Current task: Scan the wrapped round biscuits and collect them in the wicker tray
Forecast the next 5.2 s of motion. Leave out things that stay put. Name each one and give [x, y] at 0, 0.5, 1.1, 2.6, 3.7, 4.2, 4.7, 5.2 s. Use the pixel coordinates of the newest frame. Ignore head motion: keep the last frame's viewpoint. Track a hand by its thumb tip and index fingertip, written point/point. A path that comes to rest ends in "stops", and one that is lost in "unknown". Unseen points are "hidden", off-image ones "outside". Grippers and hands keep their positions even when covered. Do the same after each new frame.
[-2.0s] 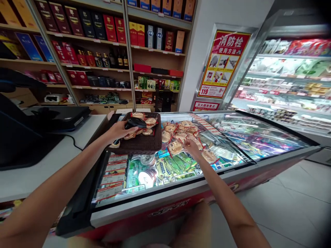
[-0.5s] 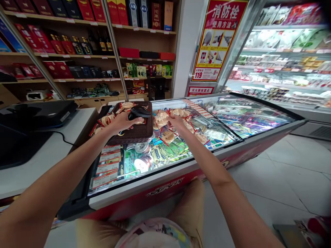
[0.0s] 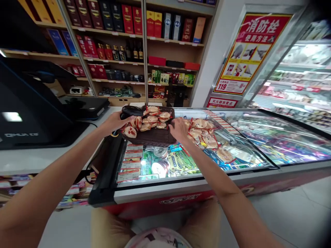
black handheld barcode scanner: [143, 117] [114, 117] [175, 119] hidden [166, 117] [110, 120] [107, 122] [162, 118]
wrapped round biscuit: [145, 127] [144, 122] [192, 120] hidden hidden hidden hidden hidden
wrapped round biscuit: [130, 132] [130, 132] [130, 132] [140, 130] [202, 123] hidden hidden hidden
wrapped round biscuit: [138, 123] [138, 123] [138, 123] [138, 123] [138, 123] [138, 123] [142, 124] [177, 121]
right hand: [170, 126]/[172, 123] [140, 124]/[141, 122] [191, 124]/[198, 121] [143, 131]/[141, 126] [194, 129]/[196, 125] [139, 125]/[141, 116] [143, 124]/[142, 122] [179, 124]/[179, 122]

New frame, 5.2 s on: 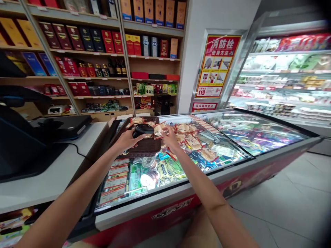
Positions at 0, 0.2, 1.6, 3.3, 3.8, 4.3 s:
black handheld barcode scanner: [143, 130] [155, 129] [106, 137] [108, 138] [89, 144] [113, 135]
wrapped round biscuit: [160, 130] [169, 131] hidden hidden hidden hidden
wrapped round biscuit: hidden hidden hidden [132, 138] [137, 137] [142, 136]
left hand: [147, 135]/[142, 136] [159, 135]/[152, 136] [110, 141]/[106, 146] [112, 142]/[108, 146] [94, 148]/[90, 153] [117, 141]/[113, 144]
right hand: [162, 132]/[162, 131] [170, 133]/[170, 131] unknown

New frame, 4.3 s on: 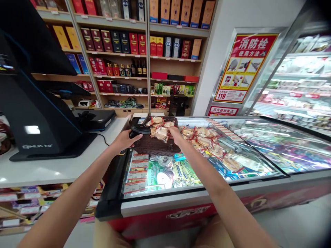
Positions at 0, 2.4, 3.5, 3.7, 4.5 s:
black handheld barcode scanner: [140, 130] [161, 127] [177, 128] [165, 127] [151, 132]
wrapped round biscuit: hidden [176, 130] [199, 131] [203, 131] hidden
left hand: [144, 135]/[138, 138] [166, 132]/[159, 132] [181, 133]/[174, 132] [170, 132]/[164, 132] [154, 136]/[149, 138]
right hand: [166, 129]/[165, 128] [178, 131]/[180, 130] unknown

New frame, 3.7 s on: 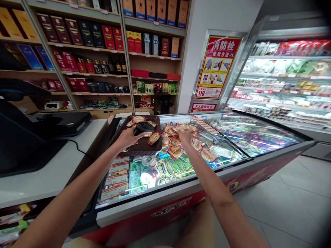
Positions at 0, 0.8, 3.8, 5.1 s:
black handheld barcode scanner: [143, 127] [128, 135] [130, 128] [145, 127]
wrapped round biscuit: hidden [146, 127] [149, 125] [201, 136]
left hand: [148, 133]/[142, 133] [131, 139]/[127, 141] [133, 132]/[129, 135] [148, 132]/[143, 133]
right hand: [178, 130]/[181, 128] [154, 133]/[156, 130] [154, 124]/[155, 125] [198, 134]/[201, 133]

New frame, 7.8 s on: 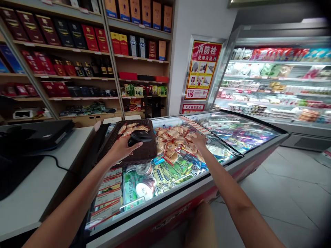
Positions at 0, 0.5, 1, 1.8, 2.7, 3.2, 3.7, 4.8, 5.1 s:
black handheld barcode scanner: [139, 137] [101, 145] [111, 143] [164, 136] [118, 140] [82, 150] [99, 145] [155, 137] [136, 136]
wrapped round biscuit: [124, 145] [124, 145] [144, 144] [183, 143] hidden hidden hidden hidden hidden
wrapped round biscuit: hidden hidden hidden hidden hidden [115, 142] [121, 137] [196, 148] hidden
left hand: [143, 143]/[137, 145] [105, 150]/[102, 154] [116, 148]/[111, 151] [168, 143]/[160, 144] [122, 145]/[118, 148] [86, 154]/[83, 160] [103, 149]/[99, 154] [158, 143]/[150, 146] [139, 142]/[133, 143]
right hand: [190, 136]/[192, 134] [134, 138]/[138, 134] unknown

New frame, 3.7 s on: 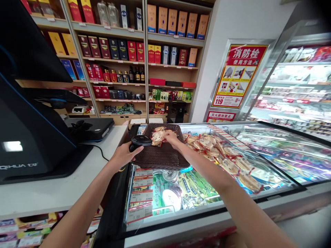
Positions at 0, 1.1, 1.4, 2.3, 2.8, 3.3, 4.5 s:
black handheld barcode scanner: [140, 142] [192, 143] [172, 138] [135, 144] [170, 141] [191, 144] [137, 141]
wrapped round biscuit: [158, 137] [242, 163] hidden hidden hidden hidden hidden
wrapped round biscuit: hidden hidden hidden hidden [188, 148] [217, 160] hidden
left hand: [144, 147]/[139, 150] [196, 150]/[185, 150] [176, 145]/[168, 145] [139, 149]/[133, 153] [175, 149]/[165, 150] [196, 152]/[184, 151] [141, 145]/[136, 149]
right hand: [163, 135]/[165, 138] [242, 156]/[245, 158] [211, 151]/[213, 150] unknown

